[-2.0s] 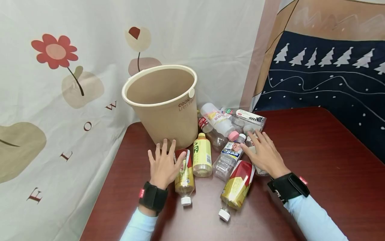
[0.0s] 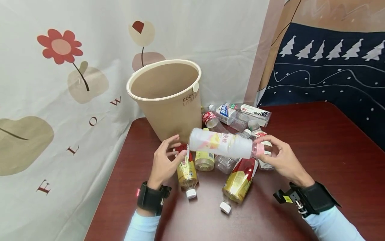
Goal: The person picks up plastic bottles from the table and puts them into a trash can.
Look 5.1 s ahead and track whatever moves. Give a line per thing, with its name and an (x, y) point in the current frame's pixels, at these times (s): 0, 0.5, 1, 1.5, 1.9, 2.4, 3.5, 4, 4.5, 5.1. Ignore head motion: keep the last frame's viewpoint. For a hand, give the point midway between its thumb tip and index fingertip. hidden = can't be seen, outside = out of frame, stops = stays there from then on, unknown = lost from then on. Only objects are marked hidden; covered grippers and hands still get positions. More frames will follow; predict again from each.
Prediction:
white bottle with pink cap: (224, 145) (219, 157) (217, 157) (190, 121) (148, 76) (150, 84) (177, 90) stops
clear bottle with green neck band and red-white label: (263, 145) (263, 145) (263, 145) (263, 145) (263, 145) (263, 145) (263, 140) (268, 140) (263, 136) (231, 147)
left hand: (183, 144) (188, 156) (187, 157) (161, 126) (125, 79) (140, 77) (147, 80) (146, 93) (166, 127) (189, 150)
right hand: (257, 149) (251, 157) (249, 154) (258, 151) (262, 153) (271, 158) (271, 156) (281, 150) (294, 144) (270, 146)

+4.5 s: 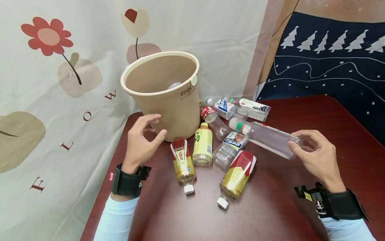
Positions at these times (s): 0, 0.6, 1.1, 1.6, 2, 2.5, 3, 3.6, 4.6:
clear bottle with green neck band and red-white label: (266, 137) (234, 153) (225, 155) (224, 155) (223, 154) (173, 120) (140, 73) (139, 64) hidden
left hand: (163, 124) (187, 148) (192, 158) (190, 158) (186, 156) (136, 130) (107, 79) (116, 57) (132, 65)
right hand: (295, 141) (270, 144) (260, 146) (257, 146) (254, 145) (239, 170) (233, 190) stops

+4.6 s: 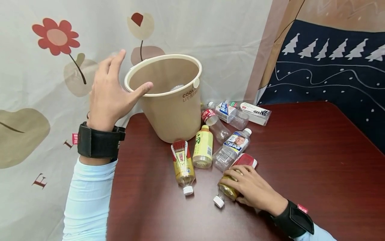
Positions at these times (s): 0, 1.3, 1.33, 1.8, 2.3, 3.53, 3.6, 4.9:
bottle with red and gold label: (233, 180) (233, 164) (233, 163) (228, 147) (220, 148) (174, 113) (170, 108) (151, 78)
left hand: (137, 67) (169, 132) (170, 133) (189, 150) (194, 153) (148, 122) (143, 116) (130, 67)
right hand: (229, 194) (247, 166) (247, 164) (250, 144) (239, 146) (242, 144) (244, 144) (250, 135)

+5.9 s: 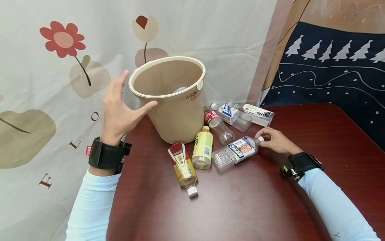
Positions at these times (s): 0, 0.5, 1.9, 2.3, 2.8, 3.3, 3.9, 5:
clear bottle with a face on its blue label: (236, 152) (243, 150) (222, 155) (222, 155) (218, 153) (192, 132) (156, 85) (162, 73)
left hand: (142, 88) (156, 117) (196, 156) (195, 155) (191, 153) (166, 136) (134, 89) (151, 62)
right hand: (260, 141) (269, 143) (258, 155) (257, 156) (252, 152) (252, 145) (271, 120) (267, 116)

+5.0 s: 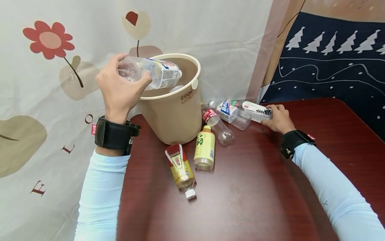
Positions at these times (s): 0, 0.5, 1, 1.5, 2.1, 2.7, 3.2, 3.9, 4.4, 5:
clear bottle with a face on its blue label: (152, 73) (169, 85) hidden hidden hidden hidden hidden hidden hidden hidden
clear bottle with green neck band and white label with black print: (254, 111) (254, 112) (254, 113) (259, 108) (239, 132) (222, 156) (220, 157) (205, 155) (157, 106) (138, 70)
left hand: (139, 62) (148, 66) (146, 71) (149, 106) (176, 139) (189, 154) (187, 157) (171, 153) (120, 106) (109, 63)
right hand: (267, 114) (268, 116) (269, 117) (278, 112) (271, 137) (258, 157) (257, 159) (250, 153) (257, 129) (244, 120)

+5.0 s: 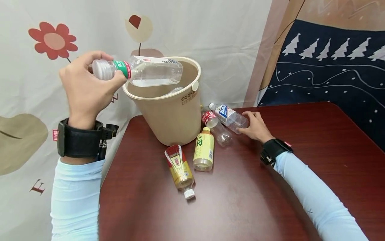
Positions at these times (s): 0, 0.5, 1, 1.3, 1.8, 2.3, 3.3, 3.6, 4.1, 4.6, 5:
clear bottle with green neck band and white label with black print: (143, 71) (152, 81) (147, 89) (149, 90) (146, 90) (146, 90) (146, 90) (146, 90) (146, 90) (146, 90) hidden
clear bottle with blue and white label: (229, 116) (228, 116) (228, 116) (228, 116) (236, 119) (233, 142) (220, 161) (220, 162) (223, 162) (174, 109) (150, 73)
left hand: (114, 64) (135, 70) (135, 70) (136, 74) (123, 84) (162, 139) (185, 164) (184, 165) (181, 165) (138, 122) (116, 78)
right hand: (243, 122) (240, 124) (239, 123) (241, 123) (253, 122) (258, 141) (251, 157) (250, 158) (249, 154) (245, 149) (237, 154)

